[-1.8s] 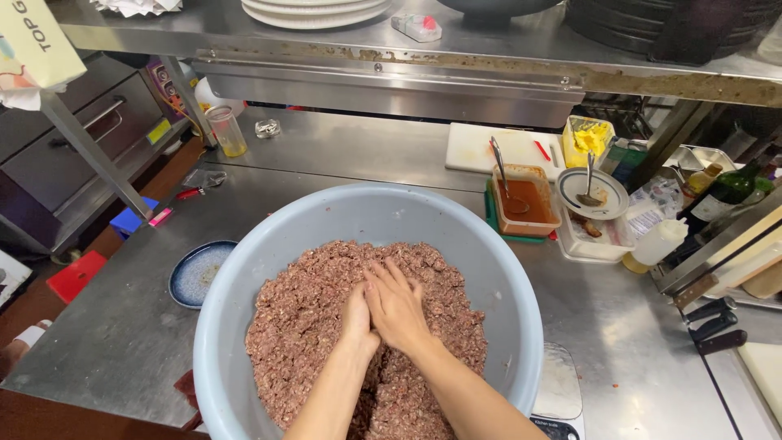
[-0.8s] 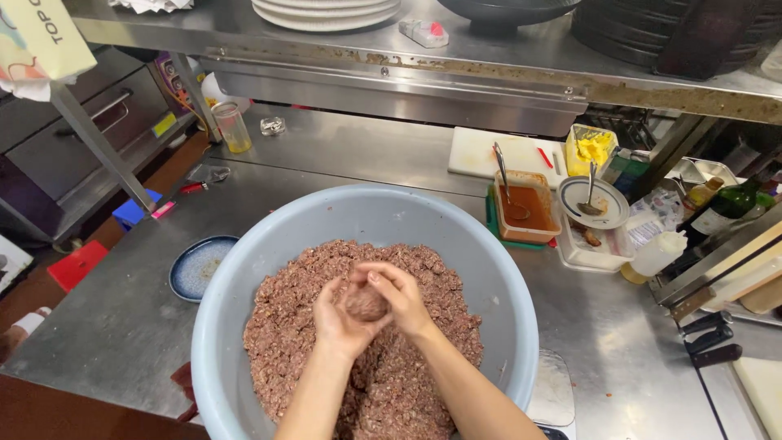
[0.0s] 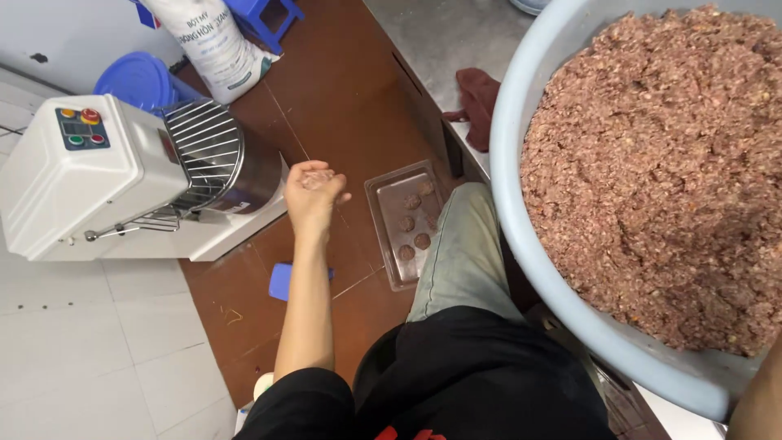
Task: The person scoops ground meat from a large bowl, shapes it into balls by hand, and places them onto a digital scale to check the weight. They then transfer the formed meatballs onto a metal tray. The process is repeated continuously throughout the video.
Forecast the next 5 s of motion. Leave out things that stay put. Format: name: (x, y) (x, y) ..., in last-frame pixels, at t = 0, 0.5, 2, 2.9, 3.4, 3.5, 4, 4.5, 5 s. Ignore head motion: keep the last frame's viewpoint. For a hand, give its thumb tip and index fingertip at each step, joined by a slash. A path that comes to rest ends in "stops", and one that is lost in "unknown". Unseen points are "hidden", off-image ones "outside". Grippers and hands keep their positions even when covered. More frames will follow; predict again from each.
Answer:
ground meat ball: (316, 181) (366, 178) hidden hidden hidden hidden hidden hidden hidden
ground meat ball: hidden hidden hidden hidden outside outside (778, 156) outside outside
left hand: (345, 178)/(324, 166) (388, 178)/(369, 152) outside outside outside outside outside outside outside

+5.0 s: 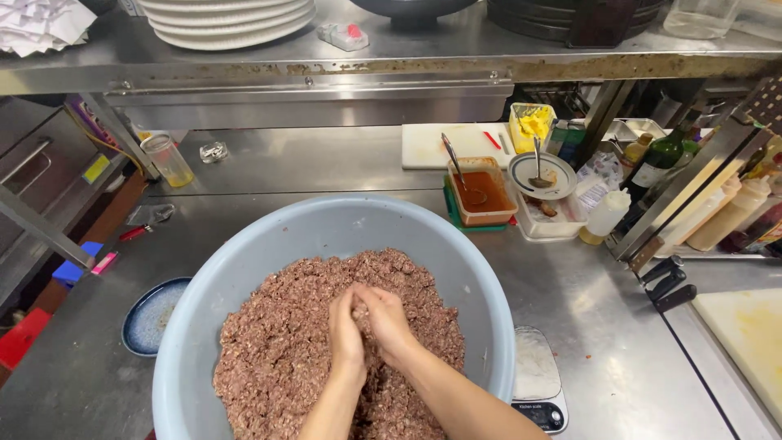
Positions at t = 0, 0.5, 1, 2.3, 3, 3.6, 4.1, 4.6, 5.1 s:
ground meat ball: (362, 318) (347, 324) (364, 323) (394, 302) (527, 357) stops
left hand: (350, 294)/(358, 288) (336, 298)/(355, 295) (360, 296)/(350, 273) (330, 290)/(326, 280) (333, 288)/(332, 284) (329, 294)/(330, 288) (335, 303)/(336, 297) (342, 307)/(343, 306) (361, 310)/(355, 301)
right hand: (357, 290)/(344, 293) (334, 304)/(329, 289) (357, 280)/(328, 298) (381, 261)/(386, 283) (577, 333)/(578, 335) (610, 376)/(615, 364) (375, 401)/(369, 390) (357, 385)/(352, 365) (355, 336)/(365, 300)

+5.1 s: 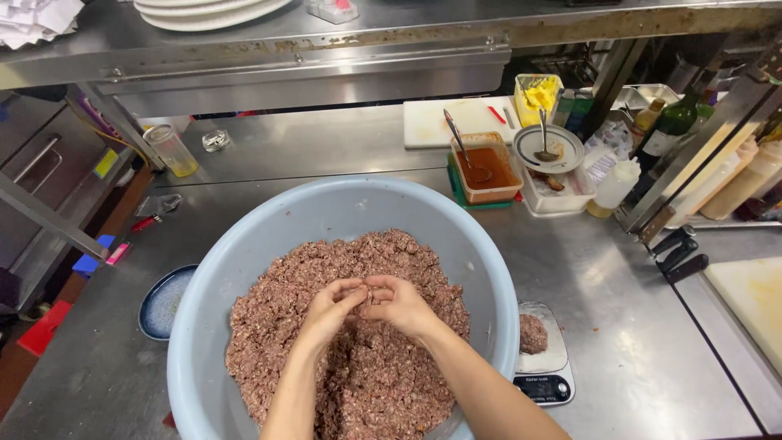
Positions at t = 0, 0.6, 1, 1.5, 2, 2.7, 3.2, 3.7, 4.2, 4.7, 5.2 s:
left hand: (365, 292)/(360, 283) (368, 292)/(362, 288) (365, 286)/(359, 281) (364, 298)/(358, 289) (356, 294)/(354, 298) (349, 292)/(345, 294) (352, 290)/(348, 290) (358, 299)/(354, 292) (366, 307)/(364, 304) (384, 333)/(373, 323) (380, 333)/(369, 322)
right hand: (361, 317)/(370, 282) (366, 298)/(370, 287) (365, 294)/(371, 278) (369, 295)/(375, 277) (382, 280)/(386, 266) (383, 276)/(384, 255) (574, 227)/(576, 224) (582, 310)/(588, 293) (549, 319)/(558, 304) (546, 301)/(549, 290) (470, 266)/(471, 244)

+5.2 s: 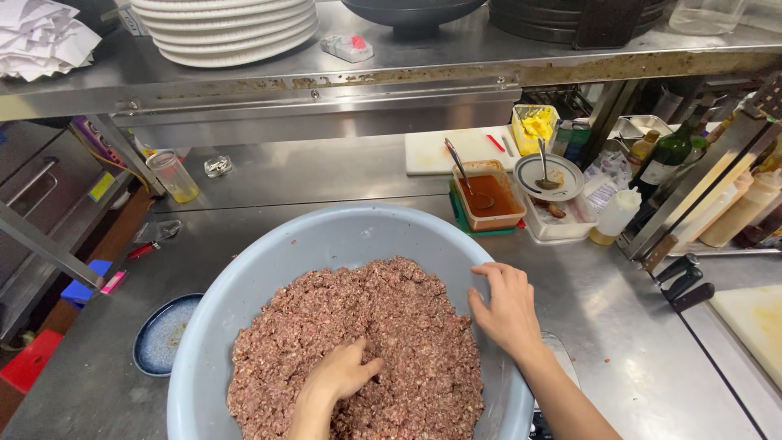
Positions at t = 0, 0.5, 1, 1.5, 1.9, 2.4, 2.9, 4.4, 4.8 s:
ground meat ball: (542, 367) (542, 367) (542, 367) (542, 367) (542, 367) (542, 367) (542, 367) (348, 330) (369, 326)
left hand: (383, 365)/(372, 353) (383, 363)/(370, 349) (383, 364)/(364, 350) (383, 366)/(366, 346) (384, 365)/(366, 345) (385, 363)/(367, 341) (385, 360)/(371, 353) (333, 298)/(342, 307) (365, 303)/(363, 287)
right hand: (473, 295)/(474, 272) (533, 193)/(547, 175) outside outside outside outside (603, 256)/(614, 245) (371, 267)/(367, 260) (350, 289)/(333, 310)

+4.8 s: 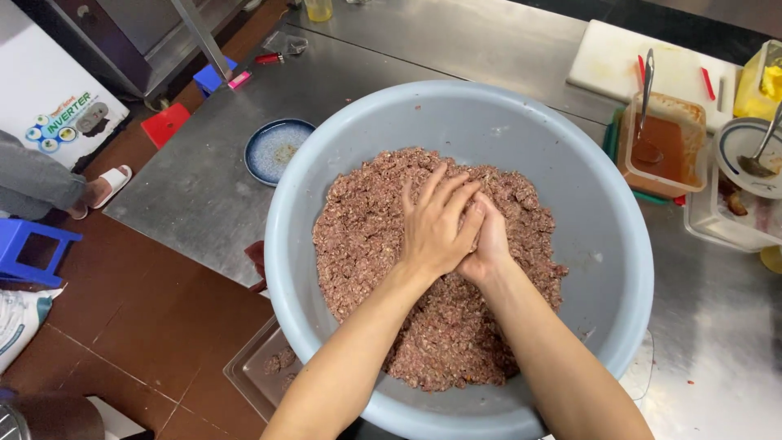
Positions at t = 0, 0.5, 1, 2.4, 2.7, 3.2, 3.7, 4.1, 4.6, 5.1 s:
ground meat ball: (469, 229) (447, 226) (475, 230) (440, 227) (429, 212) (446, 219) (447, 203) (441, 221) (443, 219) (444, 215)
left hand: (481, 205)/(480, 187) (423, 185)/(455, 197) (494, 216)/(495, 204) (438, 180)/(448, 202) (414, 164)/(428, 176) (435, 176)/(448, 194) (432, 165)/(440, 174) (445, 179)/(446, 190) (429, 182)/(432, 195) (420, 164)/(447, 190)
right hand: (472, 183)/(445, 196) (446, 196)/(440, 193) (487, 191)/(451, 200) (438, 224)/(441, 219) (448, 234)/(449, 200) (438, 229)/(447, 193) (433, 238)/(455, 181) (424, 227)/(427, 218) (425, 237)/(437, 207) (441, 230)/(445, 197)

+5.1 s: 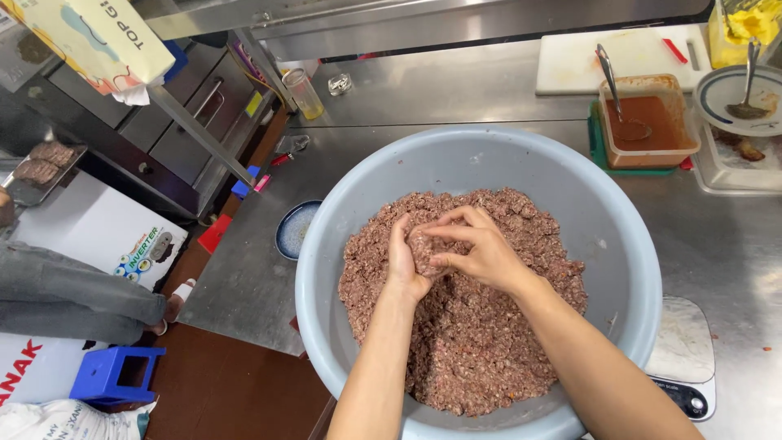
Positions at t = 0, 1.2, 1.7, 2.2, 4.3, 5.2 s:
ground meat ball: (426, 249) (443, 259) (457, 255) (439, 258) outside hidden
left hand: (405, 213)/(436, 227) (431, 234)/(447, 236) (444, 229)/(439, 219) (429, 235)/(447, 229) outside (411, 239)/(403, 228)
right hand: (430, 262)/(426, 234) (447, 226)/(443, 219) (445, 219)/(432, 232) (432, 237)/(428, 226) unknown

